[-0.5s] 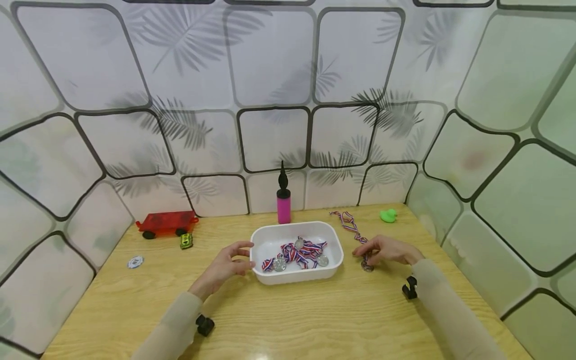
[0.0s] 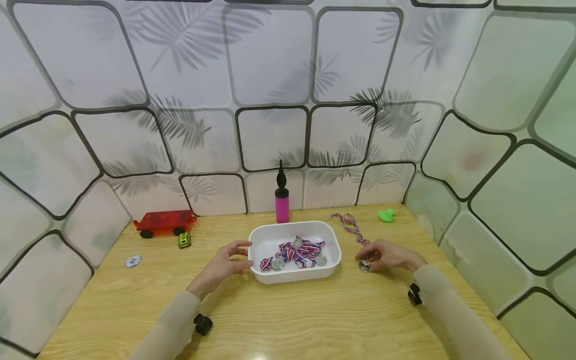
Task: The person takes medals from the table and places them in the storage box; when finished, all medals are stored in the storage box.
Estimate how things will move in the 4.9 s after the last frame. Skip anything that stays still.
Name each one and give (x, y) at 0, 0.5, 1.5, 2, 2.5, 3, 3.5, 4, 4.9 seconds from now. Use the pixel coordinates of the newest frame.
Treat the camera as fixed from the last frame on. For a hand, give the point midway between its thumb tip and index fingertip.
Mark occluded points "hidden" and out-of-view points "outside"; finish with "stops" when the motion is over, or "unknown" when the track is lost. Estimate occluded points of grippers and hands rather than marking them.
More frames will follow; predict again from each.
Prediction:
silver medal with striped ribbon: (364, 265) (359, 261) (355, 240) (356, 239) (358, 225) (347, 216) (331, 214) (309, 227) (284, 240)
right hand: (363, 264) (358, 262) (354, 244) (356, 242) (357, 229) (346, 220) (331, 215) (307, 223) (283, 234)

